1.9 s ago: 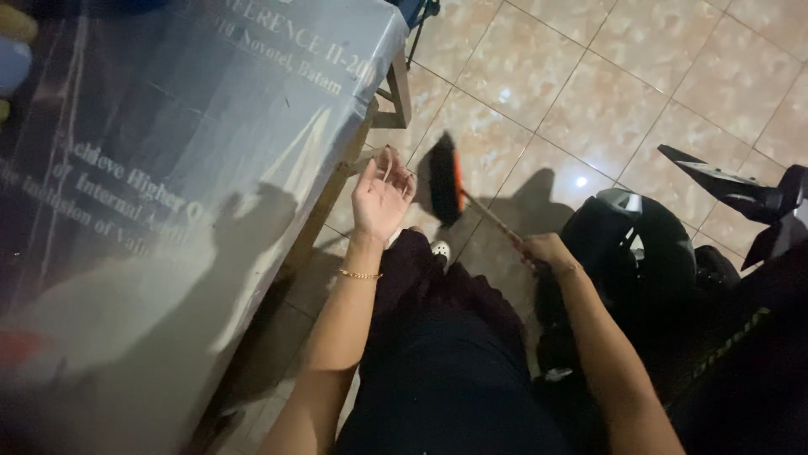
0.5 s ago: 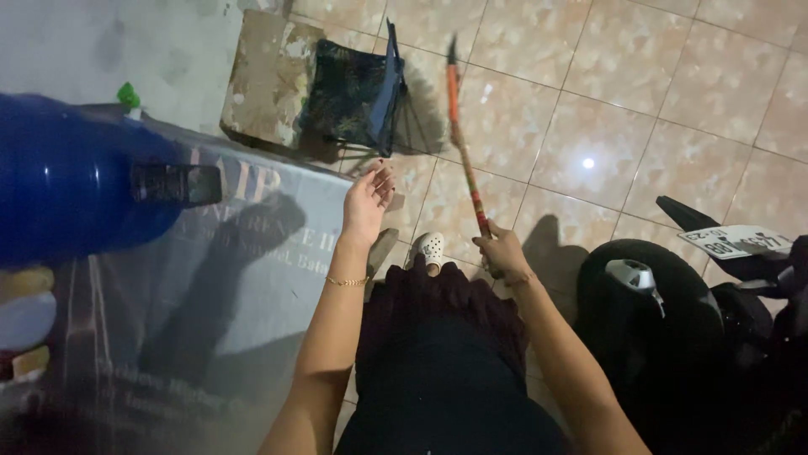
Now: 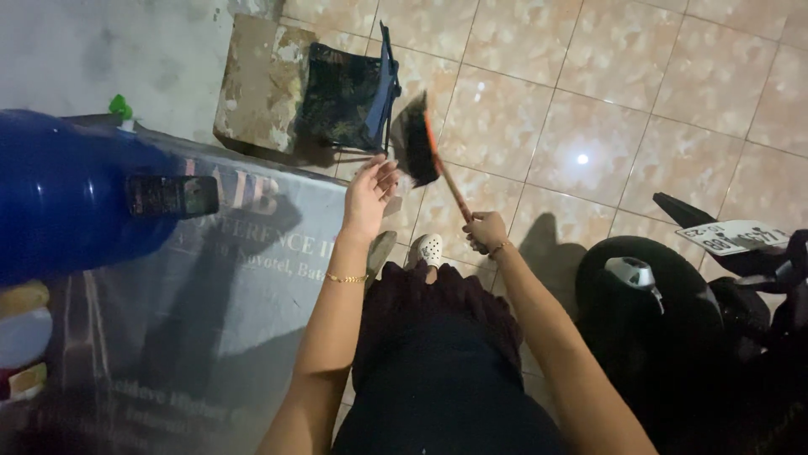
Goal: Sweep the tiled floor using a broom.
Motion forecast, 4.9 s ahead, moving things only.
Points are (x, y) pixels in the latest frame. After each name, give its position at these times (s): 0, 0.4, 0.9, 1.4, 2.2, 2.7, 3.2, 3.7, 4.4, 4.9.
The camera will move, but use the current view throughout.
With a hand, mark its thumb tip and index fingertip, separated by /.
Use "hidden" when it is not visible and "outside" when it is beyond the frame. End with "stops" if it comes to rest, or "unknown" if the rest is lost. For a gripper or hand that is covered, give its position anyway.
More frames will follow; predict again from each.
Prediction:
orange broom with black bristles: (437, 162) (533, 144) (569, 268) (487, 133) (479, 177) (610, 166) (566, 153) (665, 46) (576, 33) (588, 19)
left hand: (373, 168)/(381, 160) (399, 174)/(406, 168) (415, 189)/(423, 181) (403, 192)/(411, 184) (399, 188)/(407, 182) (432, 165)/(441, 158) (458, 128)/(465, 124) (593, 77)/(599, 69) (615, 92)/(608, 92) (608, 66)/(615, 68)
right hand: (463, 228)/(464, 223) (526, 258)/(537, 244) (534, 275)/(521, 290) (506, 225)/(501, 222) (492, 235)/(491, 239) (564, 252)/(564, 243) (531, 208)/(530, 212) (640, 137)/(635, 140) (696, 55)/(698, 48) (661, 92)/(633, 87)

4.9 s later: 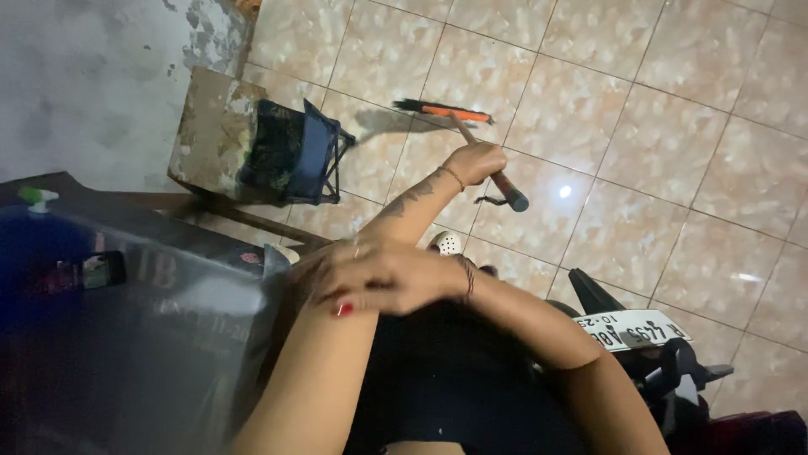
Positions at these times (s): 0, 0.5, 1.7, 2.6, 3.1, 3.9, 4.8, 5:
orange broom with black bristles: (461, 128) (468, 130) (458, 145) (543, 212) (493, 69) (523, 50) (507, 18) (435, 8)
left hand: (481, 172)/(487, 173) (459, 205)/(458, 207) (512, 206)/(516, 204) (455, 205)/(451, 191) (456, 155)/(458, 144) (467, 22)/(468, 17) (397, 18)/(399, 24) (378, 66)/(377, 60)
right hand: (341, 312)/(325, 302) (368, 280)/(360, 270) (528, 205)/(521, 215) (519, 265)/(519, 265) (533, 196)/(530, 199) (522, 115)/(527, 122) (528, 78)/(516, 74) (493, 42)/(496, 51)

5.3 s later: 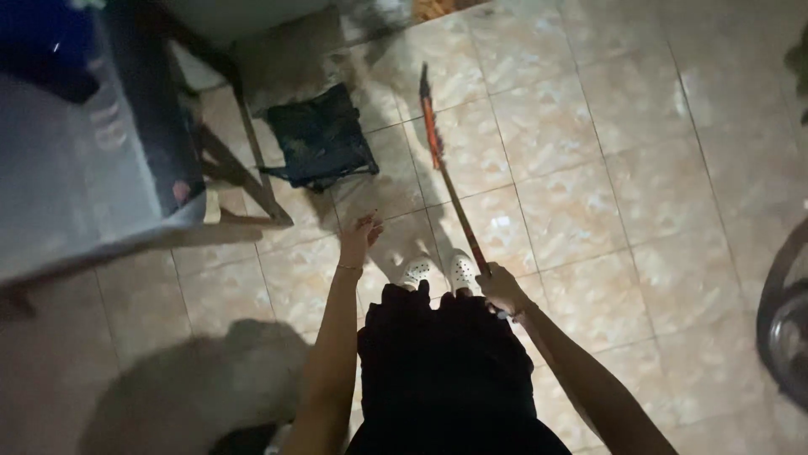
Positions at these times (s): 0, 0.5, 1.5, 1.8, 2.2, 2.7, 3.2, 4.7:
orange broom with black bristles: (446, 177) (375, 285) (454, 186) (495, 207) (487, 109) (410, 102) (404, 19) (538, 36)
left hand: (370, 221)/(374, 211) (362, 254)/(362, 243) (389, 224)/(388, 214) (398, 211)/(397, 200) (387, 188)/(387, 178) (356, 80)/(360, 73) (337, 58)/(341, 55) (419, 29)/(424, 27)
right hand: (477, 276)/(480, 275) (453, 318)/(461, 321) (541, 254)/(534, 244) (560, 240)/(560, 242) (510, 192)/(516, 194) (470, 146)/(469, 152) (441, 95)/(442, 100) (526, 141)/(534, 144)

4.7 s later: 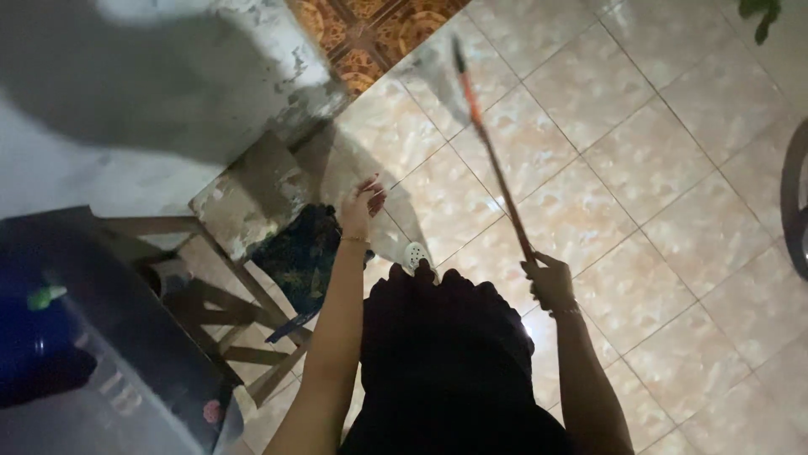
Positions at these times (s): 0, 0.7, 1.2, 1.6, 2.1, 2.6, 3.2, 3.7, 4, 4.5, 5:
orange broom with black bristles: (490, 152) (598, 222) (595, 128) (798, 190) (643, 159) (723, 56) outside (660, 12) outside outside (680, 14)
left hand: (373, 187)/(376, 180) (446, 172)/(451, 165) (536, 151)/(538, 142) (567, 136)/(563, 125) (579, 126)/(580, 114) (637, 67)/(640, 58) outside (642, 28)/(638, 20) (659, 41)/(648, 31) (701, 38)/(680, 31) (709, 45)/(692, 38)
right hand: (522, 263)/(529, 253) (552, 252)/(556, 260) (644, 236)/(633, 232) (747, 239)/(748, 249) (637, 210)/(645, 218) (748, 165)/(740, 160) (782, 127)/(799, 134) (746, 51)/(737, 57) outside (770, 15)/(784, 12) (771, 10)/(761, 21)

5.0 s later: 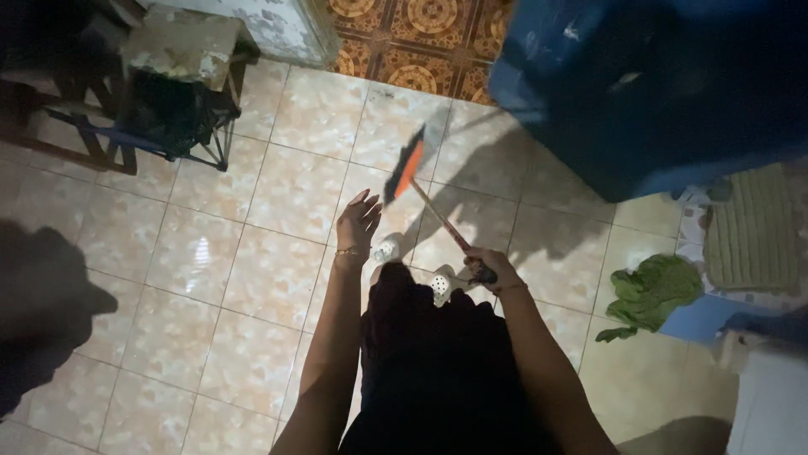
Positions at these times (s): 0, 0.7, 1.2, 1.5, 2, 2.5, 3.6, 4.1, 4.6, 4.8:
orange broom with black bristles: (418, 191) (600, 262) (478, 149) (443, 72) (485, 120) (406, 59) (386, 97) (371, 118) (436, 77) (433, 45)
left hand: (358, 203)/(366, 192) (387, 175)/(393, 165) (376, 130)/(381, 123) (365, 117)/(369, 110) (340, 100)/(348, 92) (327, 146)/(331, 137) (357, 219)/(345, 217) (370, 187)/(357, 186) stops
right hand: (467, 253)/(462, 256) (568, 284)/(576, 294) (476, 178)/(477, 185) (491, 131)/(492, 138) (500, 158)/(506, 164) (448, 130)/(452, 137) (422, 104)/(426, 105) (450, 112)/(447, 117) (487, 79)/(493, 81) (483, 72)/(489, 74)

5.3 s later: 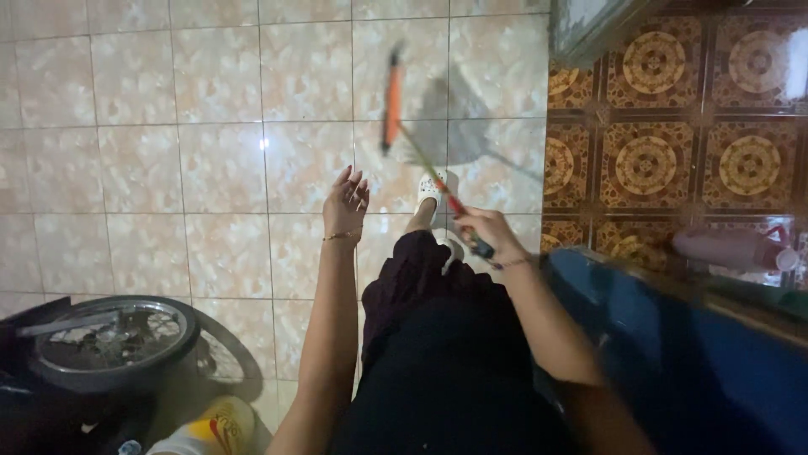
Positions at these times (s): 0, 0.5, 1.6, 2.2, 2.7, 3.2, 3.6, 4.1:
orange broom with black bristles: (409, 139) (424, 53) (517, 118) (638, 131) (617, 195) (683, 201) (674, 235) (734, 236)
left hand: (347, 185)/(349, 168) (349, 82)/(355, 70) (467, 55)/(476, 47) (482, 89)/(488, 83) (552, 89)/(559, 86) (574, 105)/(579, 97) (586, 104)/(591, 102) (636, 93)/(643, 90)
right hand: (460, 222)/(451, 215) (456, 110)/(455, 116) (580, 198)/(561, 200) (602, 221)/(600, 229) (617, 257)/(611, 259) (608, 287)/(603, 293) (613, 281)/(605, 283) (656, 274)/(651, 268)

